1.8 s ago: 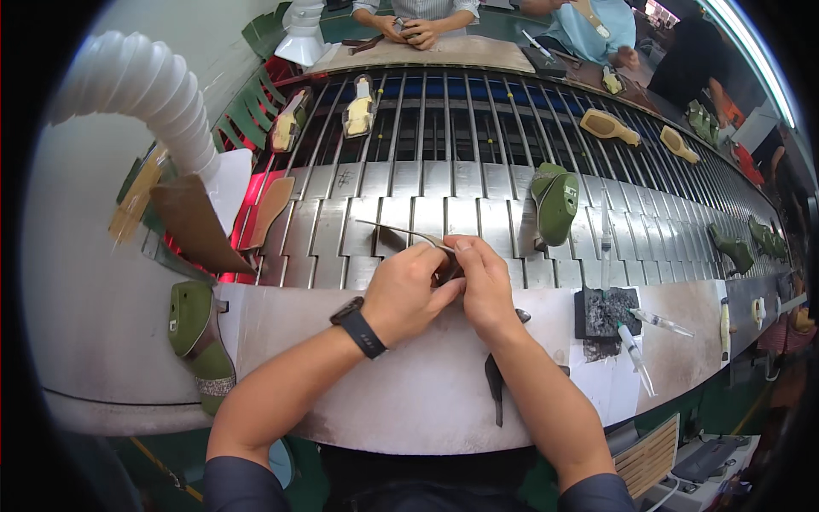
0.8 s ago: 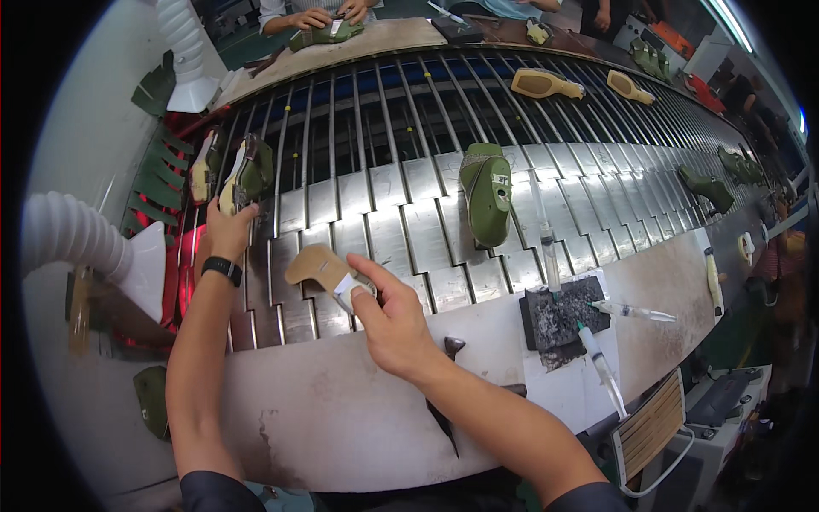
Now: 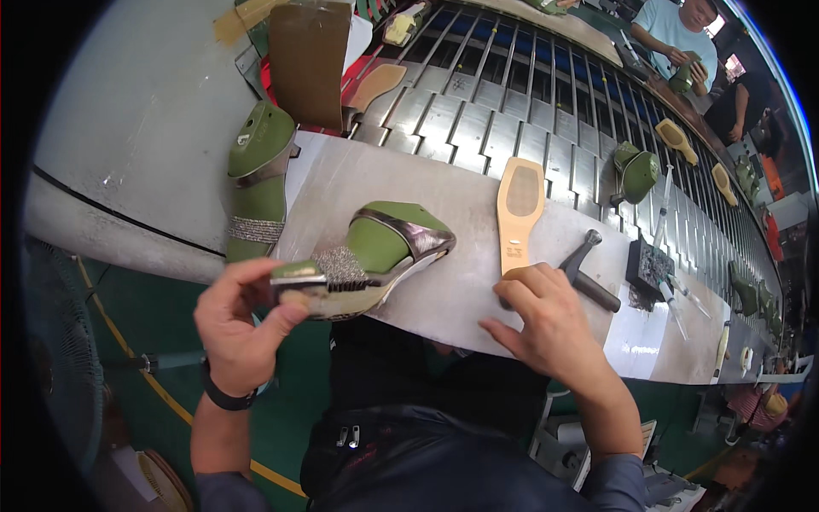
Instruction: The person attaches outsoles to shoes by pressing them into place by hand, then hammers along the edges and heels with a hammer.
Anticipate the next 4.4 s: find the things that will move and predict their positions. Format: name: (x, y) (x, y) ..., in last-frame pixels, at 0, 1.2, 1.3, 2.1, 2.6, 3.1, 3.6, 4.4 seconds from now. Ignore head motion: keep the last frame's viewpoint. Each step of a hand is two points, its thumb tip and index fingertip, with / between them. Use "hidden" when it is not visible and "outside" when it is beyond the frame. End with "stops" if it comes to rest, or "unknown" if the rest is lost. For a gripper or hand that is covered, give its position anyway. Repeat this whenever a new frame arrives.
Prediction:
tan outsole with metallic heel: (517, 224) (510, 233) (511, 232) (505, 242) (495, 380) (466, 380) (438, 386) (461, 399)
metallic strap sandal on green last: (365, 260) (418, 222) (418, 220) (408, 229) (442, 272) (431, 329) (329, 375) (354, 400)
left hand: (302, 298)/(283, 258) (383, 171)/(446, 172) (384, 172)/(444, 171) (376, 188)/(430, 174) (418, 269)/(453, 173) (453, 301)/(503, 208) (410, 483)/(503, 273) (452, 437)/(526, 286)
right hand: (496, 308)/(505, 284) (495, 272)/(512, 306) (497, 273)/(513, 306) (506, 302)/(517, 284) (492, 393)/(481, 380) (461, 399)/(436, 390) (431, 410)/(415, 404) (465, 418)/(440, 407)

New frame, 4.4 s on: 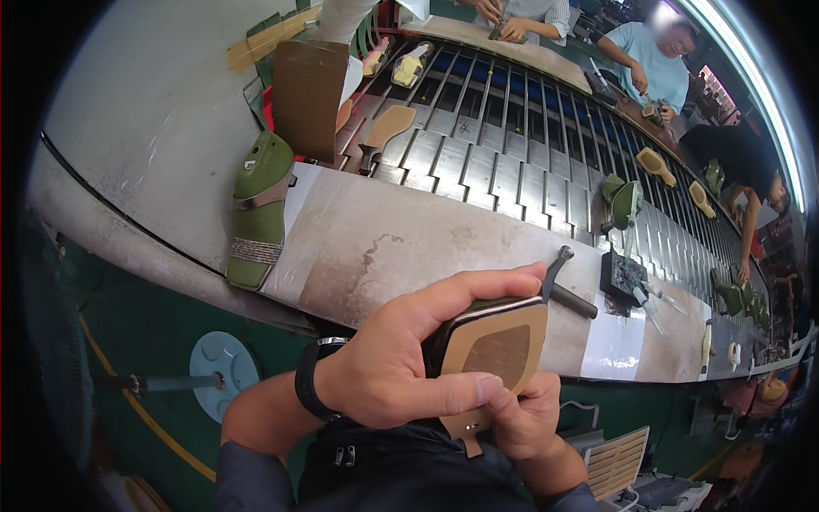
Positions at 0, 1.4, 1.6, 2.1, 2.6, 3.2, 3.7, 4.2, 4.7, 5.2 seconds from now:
tan outsole with metallic heel: (486, 365) (519, 317) (490, 365) (389, 418) (348, 379) (441, 275) (424, 284) (460, 331) (453, 328) (431, 360)
metallic strap sandal on green last: (454, 323) (476, 289) (460, 313) (401, 356) (389, 341) (398, 298) (393, 313) (464, 312) (426, 336) (406, 334)
left hand: (488, 380)/(526, 280) (513, 300)/(530, 206) (456, 347)/(507, 268) (381, 359)/(354, 347) (347, 325)/(340, 287) (437, 164)/(463, 139) (431, 159)/(464, 138) (496, 210)/(546, 201) (343, 232)/(393, 232) (392, 223)/(451, 261)
right hand: (487, 386)/(466, 382) (531, 325)/(498, 317) (506, 374)/(480, 380) (384, 429)/(412, 433) (372, 403)/(395, 405) (452, 308)/(433, 330) (432, 308)/(408, 341) (507, 266)/(508, 252) (500, 385)/(499, 350) (449, 331)/(447, 303)

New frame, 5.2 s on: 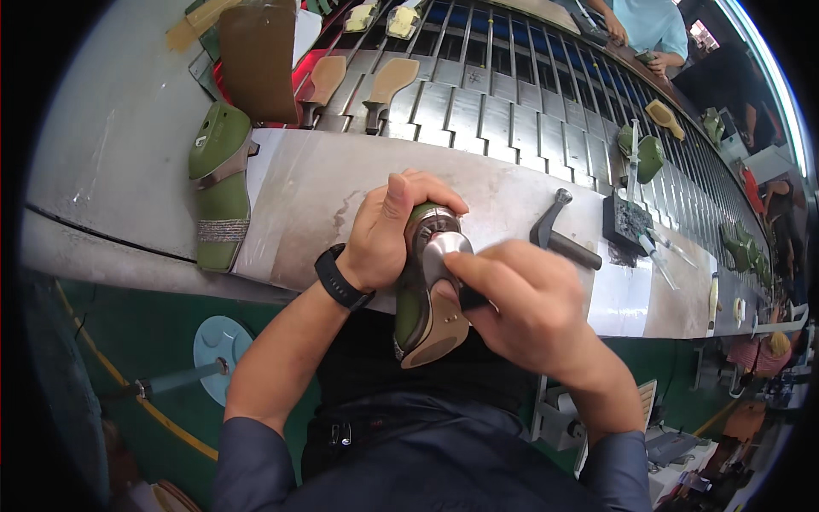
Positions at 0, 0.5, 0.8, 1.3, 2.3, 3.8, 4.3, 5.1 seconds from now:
tan outsole with metallic heel: (442, 314) (432, 304) (427, 302) (443, 259) (459, 260) (426, 222) (393, 290) (400, 294)
metallic strap sandal on green last: (415, 288) (407, 283) (403, 282) (411, 255) (426, 260) (405, 245) (384, 260) (393, 261)
left hand: (393, 174)/(456, 210) (395, 175)/(453, 210) (394, 177)/(451, 212) (461, 142)/(468, 169) (478, 153)/(473, 164) (350, 159)/(361, 149) (374, 320)/(356, 248) (403, 318)/(387, 267)
right hand: (458, 282)/(454, 253) (436, 261)/(447, 241) (430, 258)/(439, 238) (444, 192)/(458, 168) (450, 219)/(473, 228) (439, 226)/(461, 205) (417, 293)/(421, 232) (410, 298)/(414, 246)

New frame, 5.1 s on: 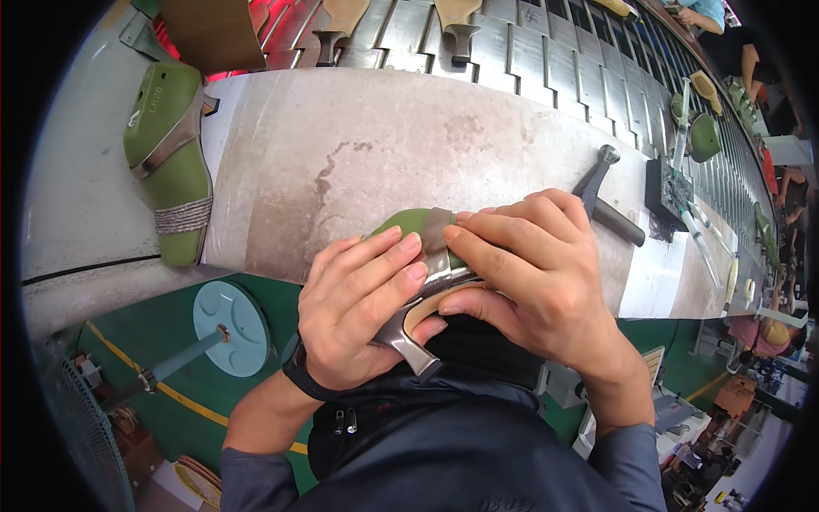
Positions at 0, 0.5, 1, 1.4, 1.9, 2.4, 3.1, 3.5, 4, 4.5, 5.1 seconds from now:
tan outsole with metallic heel: (442, 298) (447, 306) (483, 253) (488, 251) (492, 242) (530, 224) (540, 191) (533, 209) (539, 200) (530, 218) (511, 220)
metallic strap sandal on green last: (429, 250) (440, 253) (471, 215) (477, 208) (480, 206) (507, 202) (521, 190) (516, 197) (520, 202) (514, 207) (492, 201)
dark cobbler's hammer: (598, 205) (598, 205) (598, 205) (598, 205) (598, 205) (601, 214) (628, 239) (648, 210) (653, 133) (637, 219) (574, 301)
left hand: (442, 322)/(423, 263) (448, 322)/(438, 278) (452, 264)/(430, 234) (455, 264)/(431, 255) (450, 262)/(437, 234) (489, 249)/(507, 144) (509, 240)/(555, 145) (499, 246)/(542, 135) (494, 251)/(534, 136) (493, 246)/(529, 131) (488, 236)/(499, 127)
right hand: (456, 302)/(463, 230) (474, 296)/(472, 241) (502, 257)/(507, 164) (503, 253)/(505, 175) (492, 246)/(503, 162) (606, 223)/(606, 183) (602, 221)/(583, 197) (600, 206)/(591, 178) (599, 119)/(586, 107) (580, 226)/(581, 187) (521, 281)/(546, 237)

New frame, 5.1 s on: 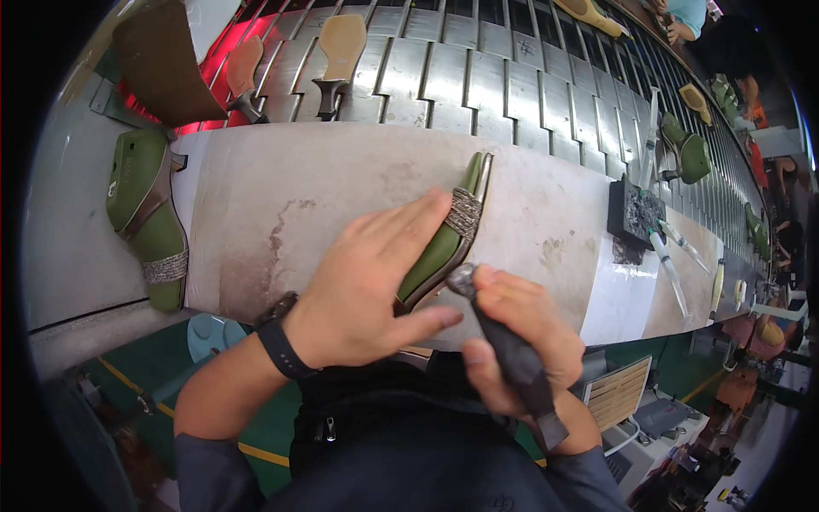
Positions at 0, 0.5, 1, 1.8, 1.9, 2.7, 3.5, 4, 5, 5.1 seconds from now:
tan outsole with metallic heel: (454, 271) (447, 278) (432, 284) (443, 253) (443, 251) (473, 337) (370, 397) (382, 313) stops
metallic strap sandal on green last: (435, 253) (425, 250) (419, 249) (424, 240) (424, 238) (380, 302) (280, 330) (338, 307) stops
dark cobbler's hammer: (509, 352) (461, 382) (443, 395) (570, 156) (561, 159) (641, 485) outside (460, 406) (427, 468) (423, 478)
left hand: (435, 285)/(440, 180) (422, 278)/(424, 212) (407, 274)/(412, 210) (435, 270)/(426, 173) (440, 267)/(426, 171) (463, 321)/(540, 219) (447, 408)/(387, 398) (397, 389)/(359, 373) (376, 376)/(368, 370) (396, 380)/(364, 369)
right hand: (464, 329)/(484, 290) (424, 374)/(431, 335) (410, 362)/(419, 331) (516, 121)/(500, 123) (521, 133)/(505, 133) (564, 468)/(610, 408) outside/(432, 502) (445, 399)/(433, 376) (388, 449)/(377, 426) (385, 454)/(373, 434)

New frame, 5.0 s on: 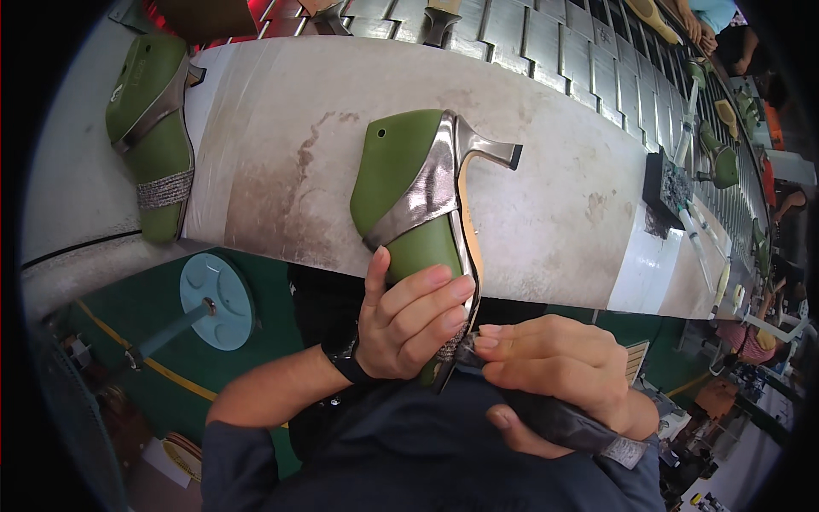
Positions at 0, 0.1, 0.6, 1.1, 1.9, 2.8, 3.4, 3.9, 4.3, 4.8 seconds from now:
tan outsole with metallic heel: (471, 243) (471, 243) (473, 240) (475, 241) (480, 259) (457, 230) (450, 228) (428, 222) (410, 364) (593, 52)
metallic strap sandal on green last: (420, 237) (420, 239) (421, 237) (422, 239) (425, 247) (409, 222) (399, 221) (380, 207) (406, 298) (607, 29)
dark cobbler's hammer: (544, 412) (535, 426) (552, 396) (582, 274) (559, 170) (575, 259) (615, 363) (560, 200) (580, 205) (580, 205)
left hand: (454, 319)/(460, 308) (466, 326)/(453, 308) (452, 316)/(456, 306) (462, 323)/(462, 323) (468, 332)/(469, 330) (459, 310)/(431, 278) (450, 302)/(431, 272) (415, 320)/(327, 229) (267, 392)/(306, 261) (390, 203)/(387, 151)
right hand: (491, 399)/(492, 369) (482, 406)/(484, 380) (504, 407)/(516, 362) (537, 294)/(521, 268) (512, 188)/(497, 178) (516, 255)/(510, 226) (570, 358)/(587, 294) (578, 205)/(581, 163) (567, 235)/(472, 216) (617, 33)/(620, 30)

